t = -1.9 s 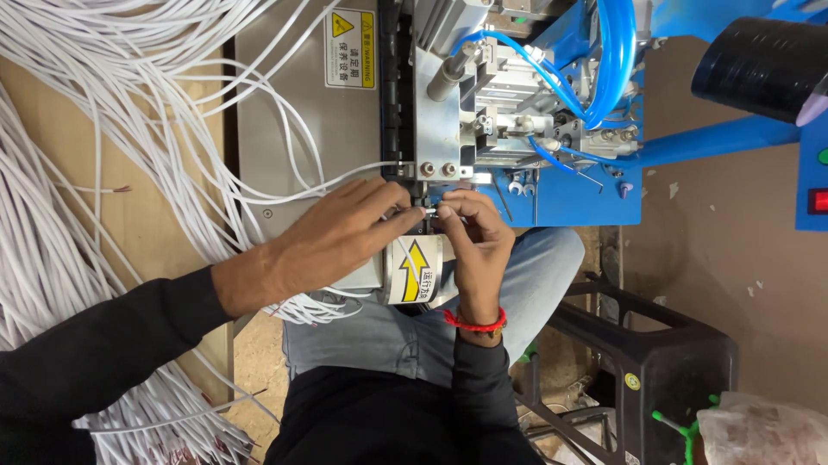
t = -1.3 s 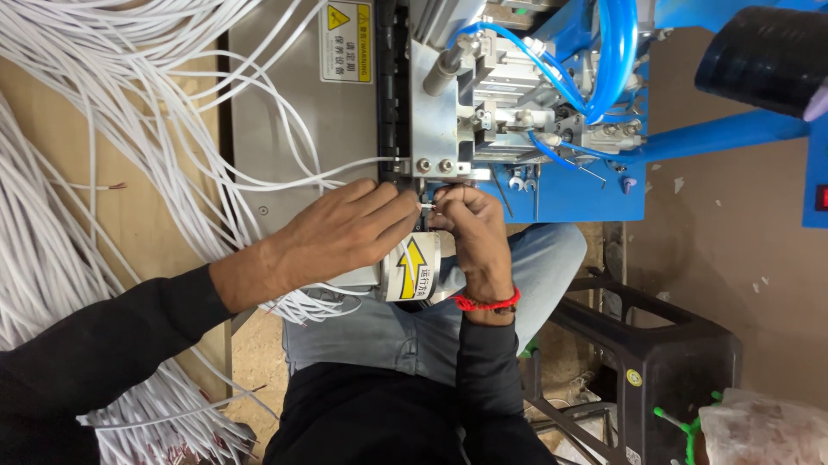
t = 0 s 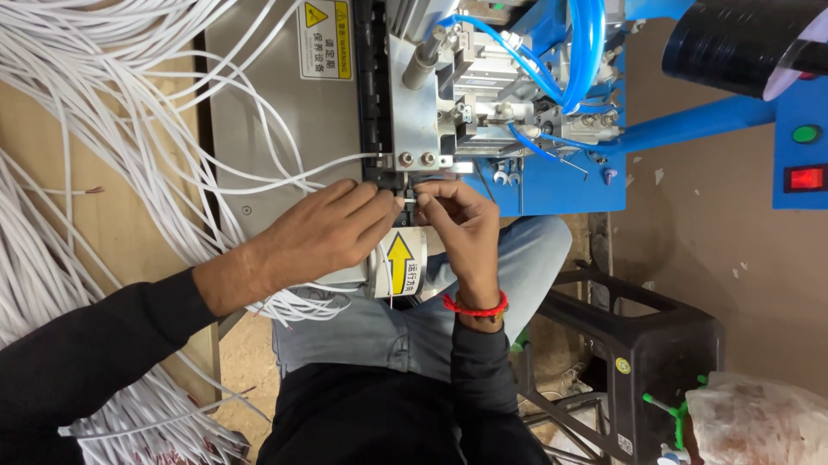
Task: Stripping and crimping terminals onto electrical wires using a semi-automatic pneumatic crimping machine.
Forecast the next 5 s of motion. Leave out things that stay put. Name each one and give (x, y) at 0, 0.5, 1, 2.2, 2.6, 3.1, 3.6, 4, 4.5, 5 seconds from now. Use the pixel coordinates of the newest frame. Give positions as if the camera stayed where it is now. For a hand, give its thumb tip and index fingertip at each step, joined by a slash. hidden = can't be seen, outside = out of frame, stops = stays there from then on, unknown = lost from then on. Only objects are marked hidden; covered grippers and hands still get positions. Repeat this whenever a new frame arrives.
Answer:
white cable with stripped end: (408, 200) (408, 201) (399, 203) (364, 163) stops
white cable with stripped end: hidden hidden hidden (420, 261) (415, 260) (412, 266) (408, 262) (406, 262) (402, 249) (409, 209)
left hand: (365, 222)/(384, 201) (362, 227)/(378, 206) (364, 232)/(375, 207) (395, 278)/(407, 253) (385, 275)/(402, 254) (393, 268)/(380, 264) (391, 260)/(372, 260) (392, 267)/(381, 259) (377, 250)/(387, 238) (362, 237)/(393, 207)
right hand: (421, 202)/(419, 188) (434, 197)/(426, 200) (436, 208)/(445, 192) (429, 272)/(453, 256) (417, 270)/(449, 246) (423, 275)/(437, 259) (416, 271)/(423, 247) (428, 272)/(423, 258) (411, 268)/(409, 263) (431, 211)/(429, 207)

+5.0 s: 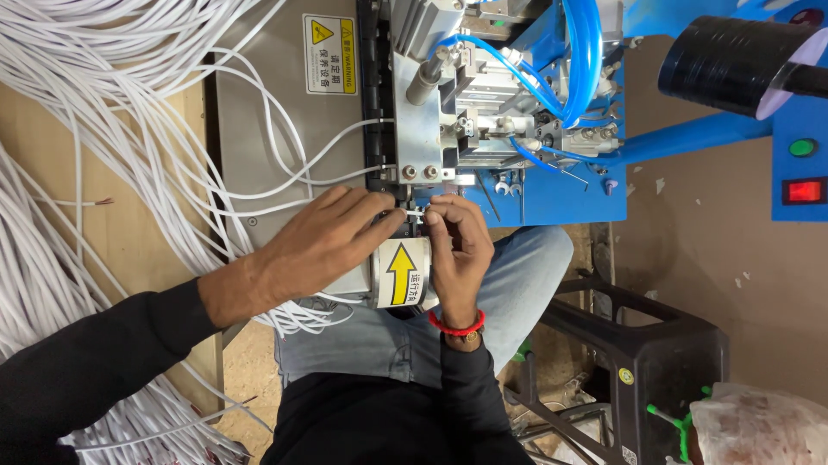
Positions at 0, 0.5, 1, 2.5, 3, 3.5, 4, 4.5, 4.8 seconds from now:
left hand: (366, 241)/(396, 211) (370, 236)/(392, 210) (372, 228)/(383, 212) (382, 226)/(396, 209) (377, 226)/(392, 207) stops

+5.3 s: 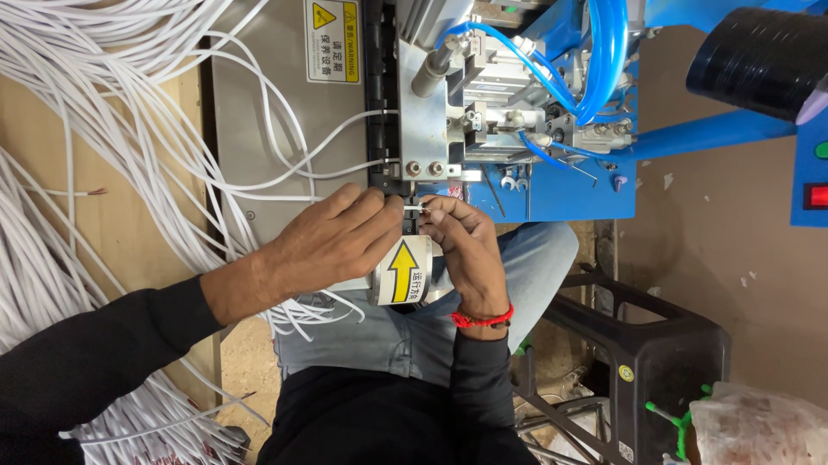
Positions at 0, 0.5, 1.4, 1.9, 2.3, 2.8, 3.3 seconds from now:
white cable with stripped end: (411, 208) (417, 209) (409, 208) (410, 210) (407, 208) (409, 206) (381, 159)
left hand: (377, 224)/(383, 213) (382, 232)/(400, 208) (375, 225)/(389, 209) (372, 232)/(391, 208) (367, 229)/(387, 206) (366, 233)/(385, 208) (359, 184)/(363, 173)
right hand: (438, 211)/(427, 205) (437, 209)/(426, 206) (431, 205)/(422, 204) (431, 220)/(428, 217) (433, 209)/(433, 198) (433, 203)/(427, 208) (303, 349)/(328, 293)

